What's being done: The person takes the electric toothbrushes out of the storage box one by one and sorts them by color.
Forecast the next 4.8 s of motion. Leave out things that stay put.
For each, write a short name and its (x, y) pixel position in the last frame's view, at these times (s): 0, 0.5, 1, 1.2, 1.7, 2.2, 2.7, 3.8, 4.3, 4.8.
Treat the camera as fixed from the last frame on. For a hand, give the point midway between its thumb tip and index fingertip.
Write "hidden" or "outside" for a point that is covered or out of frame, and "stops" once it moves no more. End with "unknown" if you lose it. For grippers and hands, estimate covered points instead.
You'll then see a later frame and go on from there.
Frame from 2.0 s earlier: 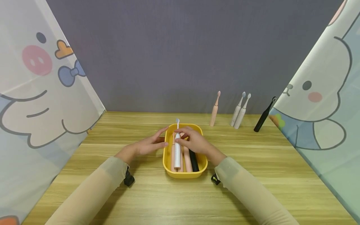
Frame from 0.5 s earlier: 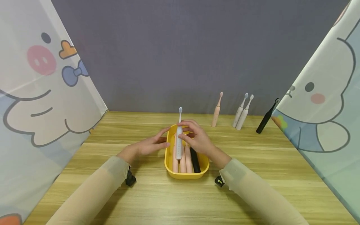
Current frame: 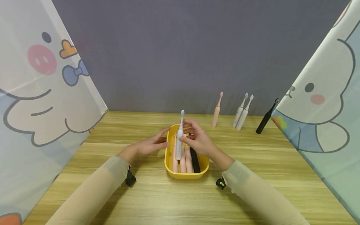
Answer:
white electric toothbrush: (180, 139) (180, 140) (179, 140) (179, 140) (193, 128) (221, 119) (242, 122) (252, 118) (249, 117) (249, 116)
right hand: (179, 131) (177, 139) (176, 142) (177, 142) (191, 130) (219, 122) (241, 124) (255, 119) stops

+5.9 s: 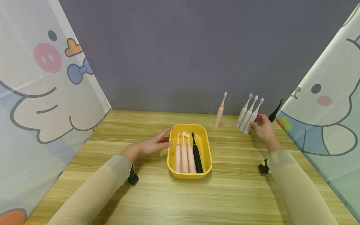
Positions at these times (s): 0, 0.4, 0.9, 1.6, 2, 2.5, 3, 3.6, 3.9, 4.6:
right hand: (256, 118) (258, 119) (261, 122) (240, 126) (223, 126) (197, 129) (184, 132) (182, 138) (181, 142) (180, 147)

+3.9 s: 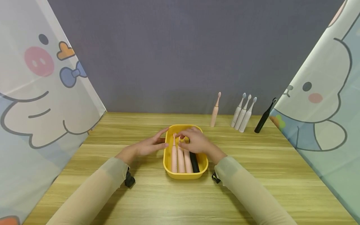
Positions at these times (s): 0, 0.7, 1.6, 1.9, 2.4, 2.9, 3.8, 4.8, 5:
pink electric toothbrush: (181, 155) (180, 155) (181, 153) (181, 148) (182, 143) (183, 136) stops
right hand: (176, 142) (175, 148) (176, 142) (176, 139) (178, 134) (181, 129) (184, 129) (180, 134) (179, 135)

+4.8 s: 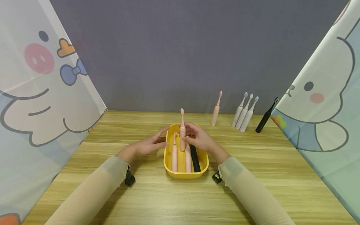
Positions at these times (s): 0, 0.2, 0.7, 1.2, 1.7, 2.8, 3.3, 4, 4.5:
pink electric toothbrush: (183, 133) (183, 133) (182, 133) (182, 133) (181, 133) (195, 117) (214, 114) (224, 115) (224, 114)
right hand: (180, 134) (180, 134) (180, 136) (180, 136) (179, 135) (195, 120) (214, 117) (226, 117) (226, 114)

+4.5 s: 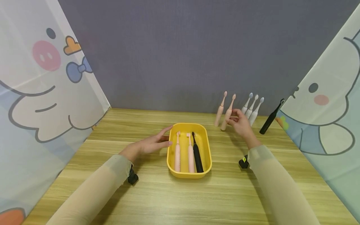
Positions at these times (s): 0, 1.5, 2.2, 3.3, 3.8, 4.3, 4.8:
right hand: (230, 115) (227, 114) (228, 114) (230, 122) (213, 124) (200, 126) (189, 128)

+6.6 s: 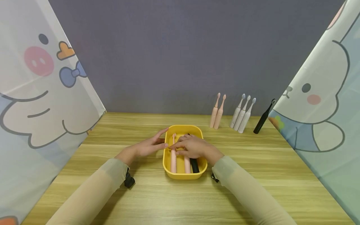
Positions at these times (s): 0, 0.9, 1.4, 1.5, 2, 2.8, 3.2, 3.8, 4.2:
pink electric toothbrush: (173, 155) (177, 156) (177, 154) (177, 152) (178, 144) (180, 136) stops
right hand: (171, 153) (172, 154) (173, 150) (173, 148) (175, 139) (178, 134) (180, 134) (180, 133) (177, 136)

